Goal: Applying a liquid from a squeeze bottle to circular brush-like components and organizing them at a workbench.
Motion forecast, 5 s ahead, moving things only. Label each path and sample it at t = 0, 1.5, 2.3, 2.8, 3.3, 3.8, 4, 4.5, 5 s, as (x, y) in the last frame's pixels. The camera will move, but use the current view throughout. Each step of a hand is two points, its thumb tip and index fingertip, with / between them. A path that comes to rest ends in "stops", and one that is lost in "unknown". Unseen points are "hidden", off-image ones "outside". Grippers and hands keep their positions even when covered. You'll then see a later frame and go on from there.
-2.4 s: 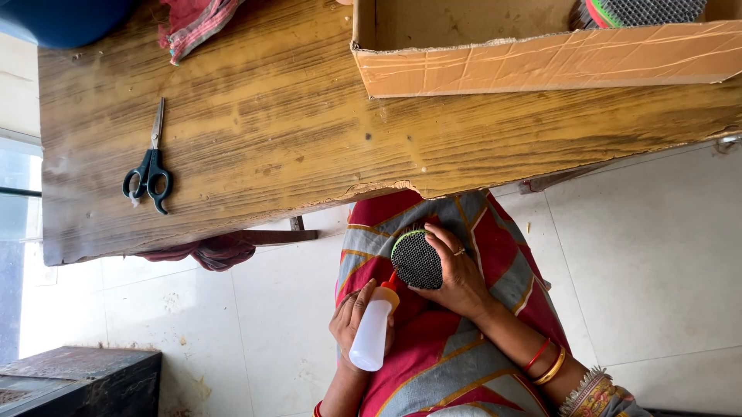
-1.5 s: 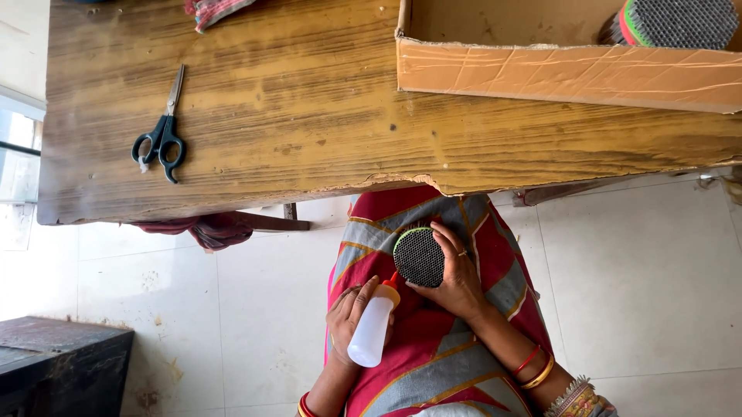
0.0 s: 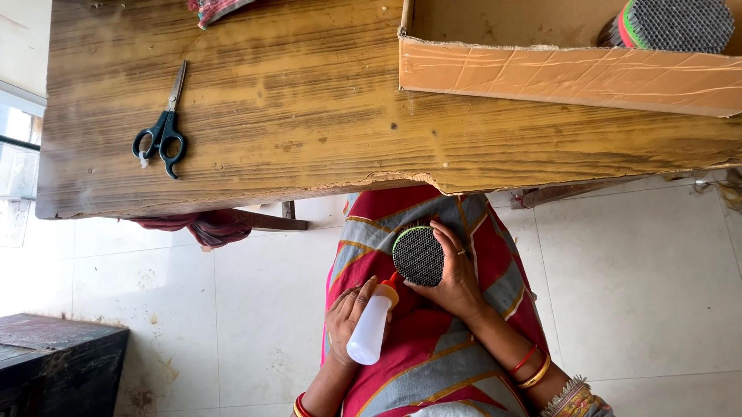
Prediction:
white squeeze bottle with red nozzle: (372, 323) (367, 309) (364, 310) (366, 313) (370, 318) stops

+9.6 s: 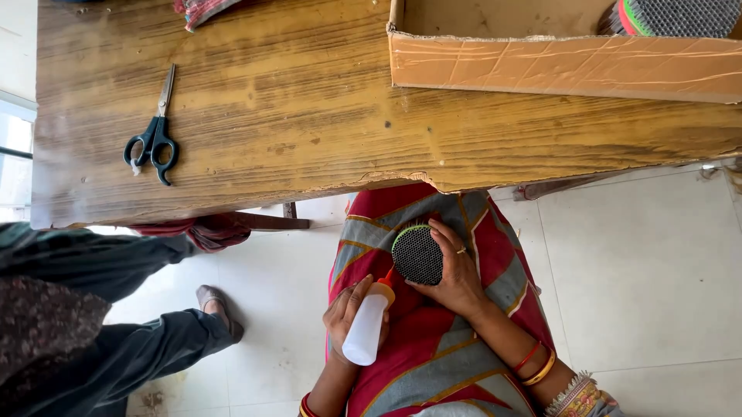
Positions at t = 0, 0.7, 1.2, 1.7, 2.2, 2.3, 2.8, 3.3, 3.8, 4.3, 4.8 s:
white squeeze bottle with red nozzle: (368, 323) (368, 326) (370, 326) (371, 330) (373, 330) (377, 330) (400, 338) (446, 340) (440, 339) (447, 329) (449, 333)
round black brush bundle with green band: (417, 255) (419, 254) (420, 253) (420, 252) (420, 253) (420, 253) (454, 259) (512, 270) (503, 271) stops
left hand: (385, 307)/(369, 276) (388, 307)/(373, 283) (390, 307)/(374, 279) (393, 310)/(376, 281) (398, 312)/(378, 281) (400, 313)/(382, 283) (420, 322)/(407, 291) (467, 327)/(462, 288) (464, 325)/(458, 294) (464, 311)/(457, 278) (468, 317)/(459, 280)
right hand: (408, 281)/(433, 230) (409, 280)/(435, 229) (408, 280)/(437, 228) (408, 280)/(437, 227) (408, 280)/(437, 227) (408, 281)/(438, 228) (433, 284)/(487, 241) (476, 286)/(558, 257) (472, 287)/(545, 260) stops

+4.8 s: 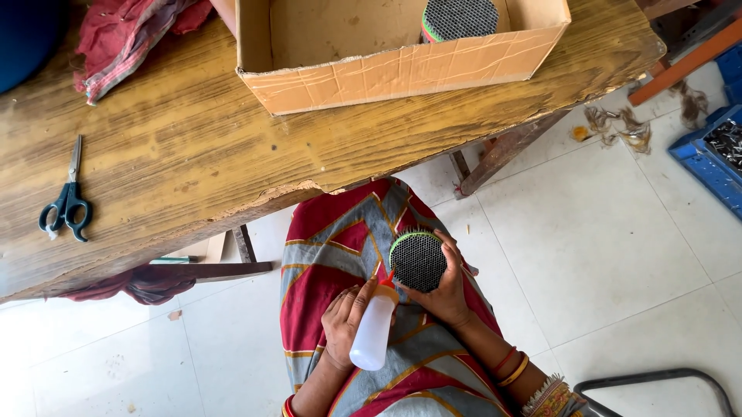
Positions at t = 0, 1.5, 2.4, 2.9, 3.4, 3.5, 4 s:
right hand: (399, 286)/(443, 244) (398, 287)/(436, 246) (398, 288)/(432, 248) stops

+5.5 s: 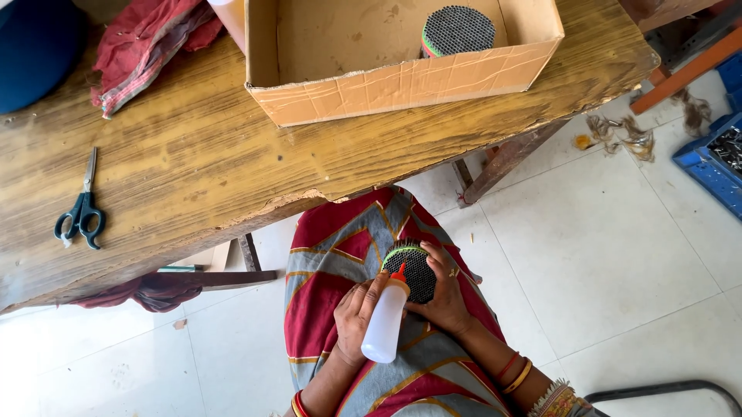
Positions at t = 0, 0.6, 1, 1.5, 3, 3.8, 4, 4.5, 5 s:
white squeeze bottle with red nozzle: (386, 320) (383, 318) (383, 320) (350, 301) (396, 333) (389, 330) (388, 328) (392, 336) (401, 335)
round black brush bundle with green band: (410, 273) (410, 273) (409, 274) (419, 263) (423, 264) (423, 263) (423, 262) (422, 265) (416, 267)
left hand: (406, 306)/(385, 270) (403, 303)/(381, 268) (403, 306)/(381, 271) (370, 293)/(360, 265) (416, 320)/(402, 283) (409, 316)/(393, 283) (408, 313)/(392, 282) (415, 323)/(402, 291) (417, 321)/(407, 285)
right hand: (398, 304)/(426, 259) (398, 303)/(424, 259) (398, 304)/(424, 258) (402, 292)/(449, 237) (406, 292)/(453, 245) (408, 293)/(452, 245) (408, 292)/(452, 245) (405, 289)/(451, 246) (407, 288)/(443, 248)

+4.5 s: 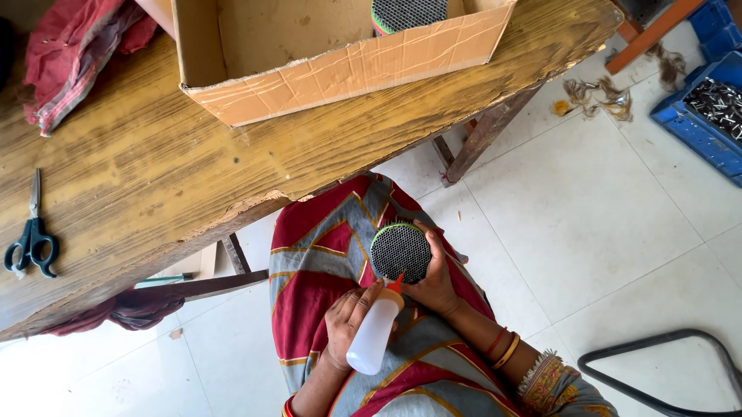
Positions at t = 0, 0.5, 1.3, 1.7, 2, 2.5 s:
white squeeze bottle with red nozzle: (374, 330) (384, 328) (345, 325) (365, 322) (365, 320) (315, 313)
left hand: (397, 315)/(381, 283) (399, 312)/(386, 277) (366, 312)/(349, 277) (382, 302)/(360, 273) (382, 301)/(359, 272) (328, 305)/(329, 277)

